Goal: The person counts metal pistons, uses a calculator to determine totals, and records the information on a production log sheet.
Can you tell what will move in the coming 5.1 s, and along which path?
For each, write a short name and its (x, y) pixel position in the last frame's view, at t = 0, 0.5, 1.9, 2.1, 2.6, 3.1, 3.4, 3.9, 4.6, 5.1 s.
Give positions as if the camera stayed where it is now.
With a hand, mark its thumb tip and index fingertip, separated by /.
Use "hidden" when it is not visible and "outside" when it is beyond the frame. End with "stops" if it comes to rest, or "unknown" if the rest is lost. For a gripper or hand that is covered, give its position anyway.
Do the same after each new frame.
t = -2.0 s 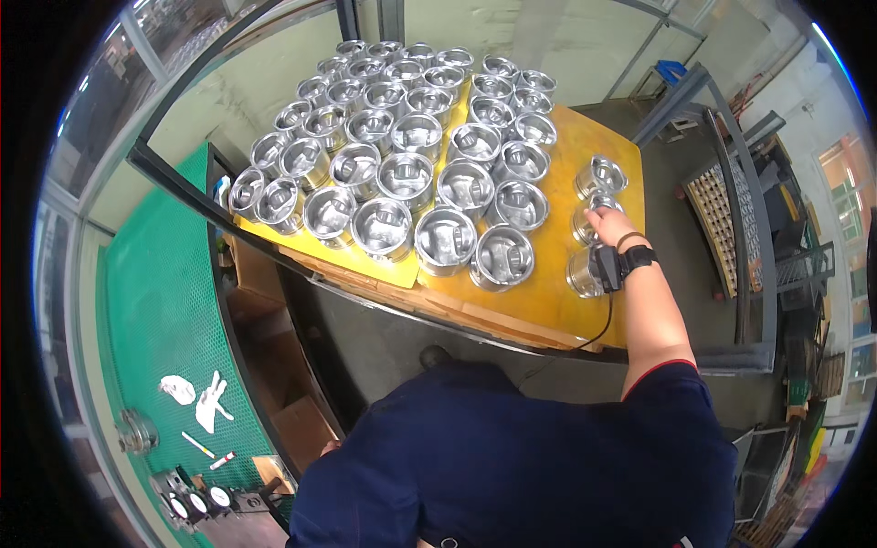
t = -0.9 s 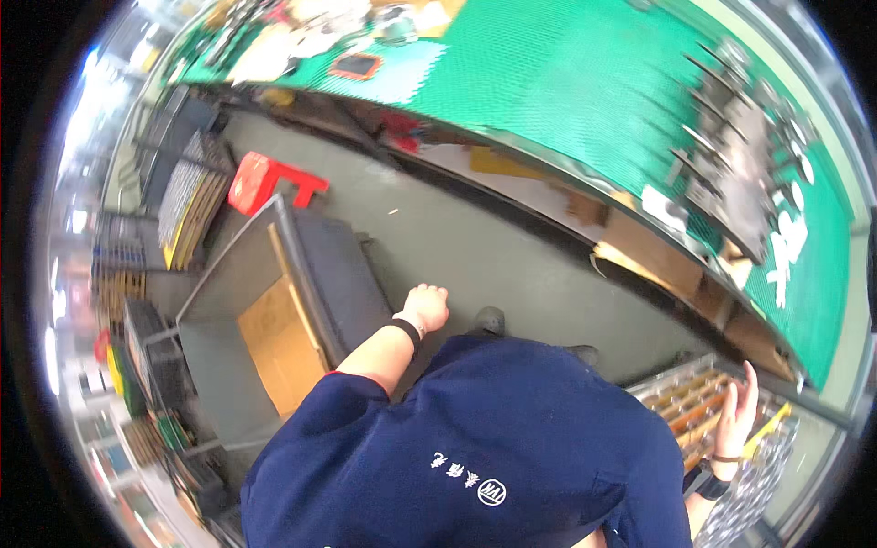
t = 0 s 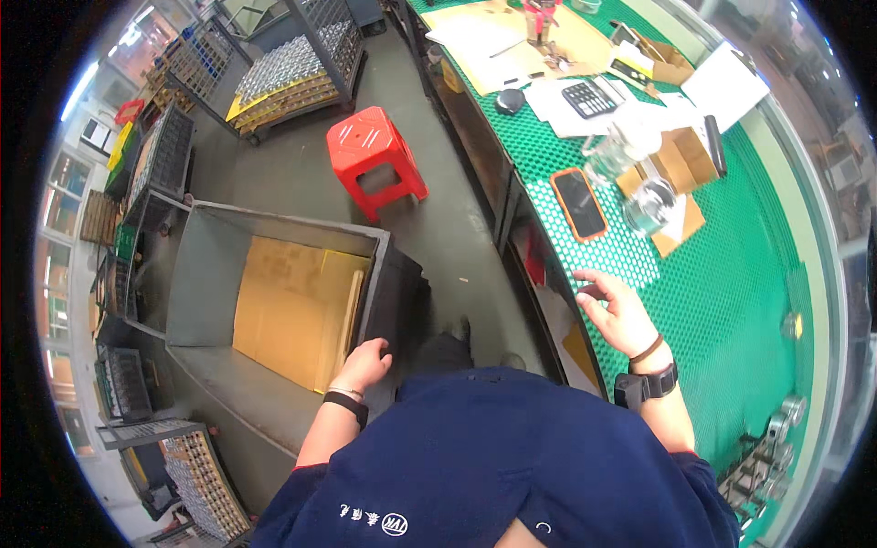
black desktop calculator: (591, 97) (591, 97) (591, 97) (591, 97) (591, 97) (591, 97) (591, 97) (602, 102) (530, 41) (476, 41)
production log sheet pad: (476, 37) (476, 37) (476, 37) (476, 37) (476, 37) (476, 37) (476, 37) (476, 37) (496, 46) (516, 29)
red plastic stool: (374, 159) (374, 159) (374, 159) (409, 158) hidden hidden hidden hidden hidden hidden
left hand: (387, 357)/(383, 347) (378, 269)/(386, 246) (417, 88)/(421, 90) (417, 107)/(420, 111) (411, 144)/(422, 149) (435, 150)/(447, 158) (445, 127)/(457, 136) (424, 86)/(440, 91) (459, 47)/(475, 38) (478, 25)/(495, 19)
right hand: (578, 302)/(577, 276) (552, 194)/(542, 185) (501, 102)/(500, 115) (511, 114)/(508, 124) (534, 145)/(517, 147) (529, 137)/(513, 142) (528, 139)/(512, 143) (593, 115)/(637, 134) (496, 51)/(554, 59) (448, 53)/(492, 48)

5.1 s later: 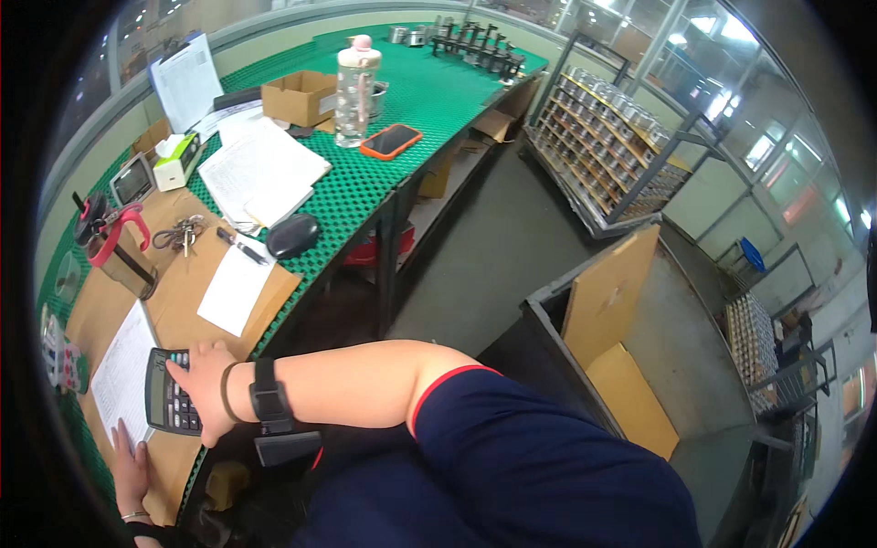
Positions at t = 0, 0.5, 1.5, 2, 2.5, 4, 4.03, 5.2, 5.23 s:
black desktop calculator: (174, 392) (151, 408) (171, 406) stops
production log sheet pad: (123, 377) (107, 393) (116, 395) stops
left hand: (137, 447)/(118, 418) (128, 461)/(112, 448) (218, 452)/(153, 430) (211, 457)/(151, 434) (212, 444)/(178, 429) (192, 451)/(163, 436) (191, 455)/(162, 441) (224, 445)/(192, 420) (222, 445)/(189, 420)
right hand: (217, 440)/(179, 354) (188, 459)/(156, 381) (185, 390)/(170, 365) (209, 372)/(196, 356) (236, 360)/(247, 357) stops

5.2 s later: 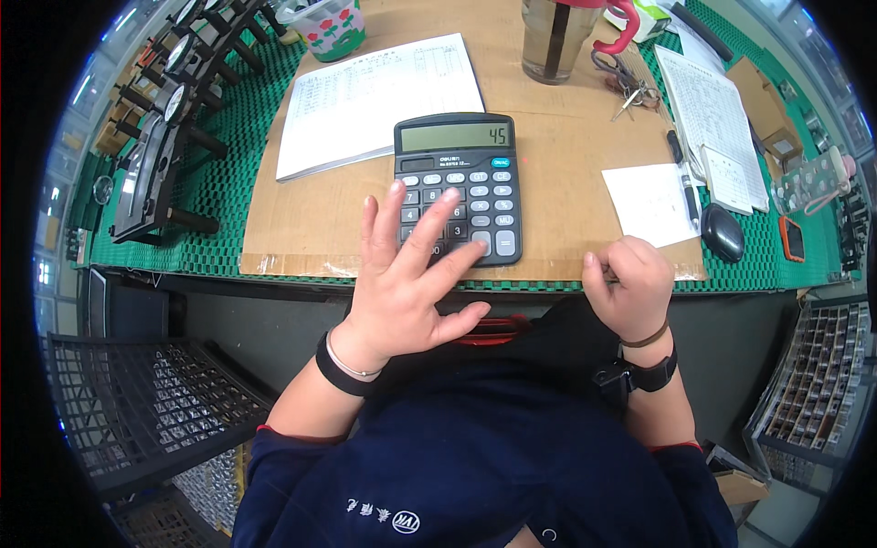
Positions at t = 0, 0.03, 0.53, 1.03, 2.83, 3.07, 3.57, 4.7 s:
small white paper slip: (650, 204) (650, 204) (650, 204) (650, 204) (652, 203) (634, 214) (618, 217) (617, 218)
black and clear pen: (685, 179) (685, 179) (685, 179) (685, 179) (721, 145) (723, 203) (699, 237) (697, 239)
left hand: (478, 299)/(473, 241) (476, 298)/(470, 238) (414, 261)/(392, 224) (447, 269)/(427, 224) (622, 331)/(650, 273) (595, 330)/(621, 278) (580, 328)/(605, 287) (577, 322)/(604, 287)
right hand: (589, 257)/(606, 271) (589, 257)/(606, 271) (589, 257)/(607, 273) (588, 258)/(607, 274) (697, 176)/(705, 177) (698, 201)/(701, 196) (656, 210)/(656, 230) (655, 212)/(655, 231)

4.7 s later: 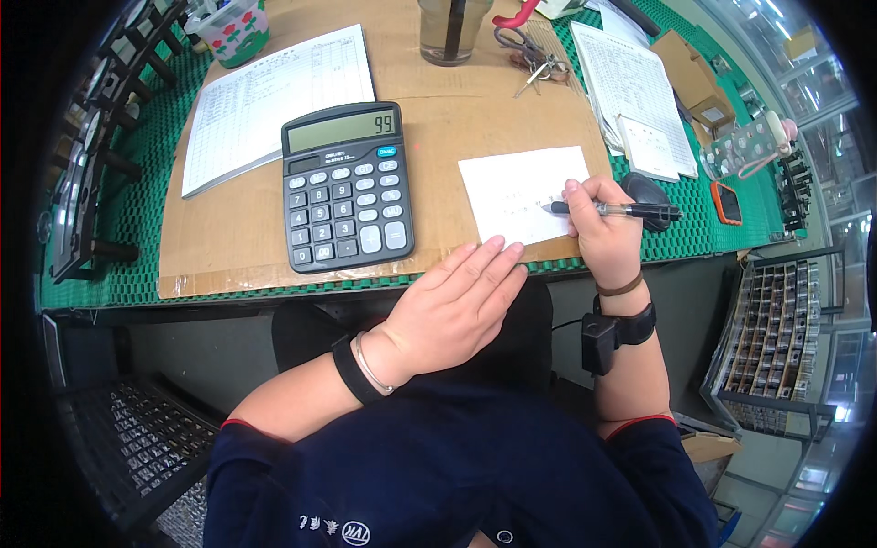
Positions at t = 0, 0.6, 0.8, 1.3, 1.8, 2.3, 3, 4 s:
small white paper slip: (523, 196) (519, 232) (530, 245) (642, 209) (606, 205) (542, 215) stops
black and clear pen: (612, 210) (554, 283) (573, 298) (678, 310) (616, 278) (606, 268) (630, 253) (596, 250)
left hand: (493, 309)/(517, 270) (483, 328)/(505, 306) (463, 318)/(481, 298) (435, 307)/(462, 291) stops
right hand: (566, 186)/(568, 206) (529, 284)/(539, 250) (550, 282)/(550, 261) (665, 242)/(658, 200) (598, 244)/(606, 224) (567, 254)/(584, 218) (598, 235)/(597, 205) (564, 234)/(574, 213)

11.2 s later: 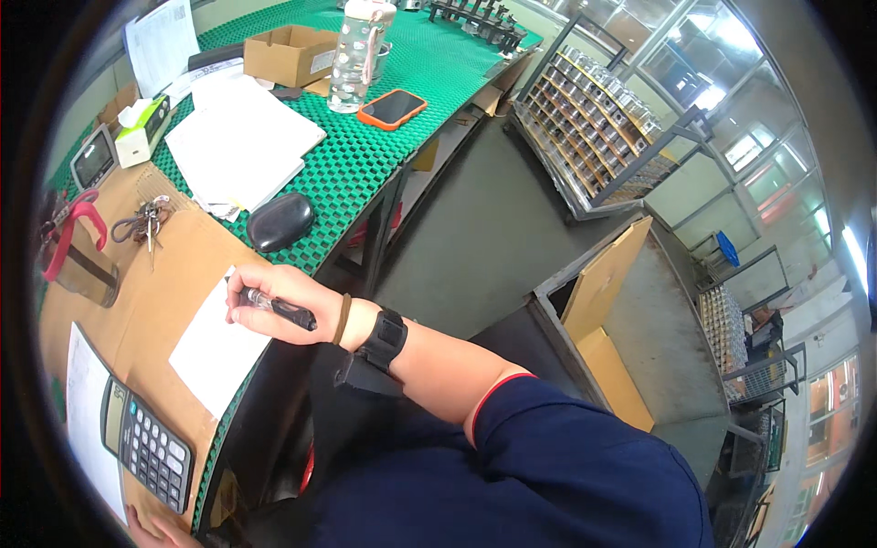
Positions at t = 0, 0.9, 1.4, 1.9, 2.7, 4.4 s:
black and clear pen: (270, 304) (265, 314) (268, 325) (254, 334) (302, 287) (294, 301)
right hand: (237, 320)/(240, 307) (236, 327)/(235, 312) (238, 337)/(236, 321) (243, 336)/(235, 323) (281, 297)/(267, 294) (270, 313)/(260, 308)

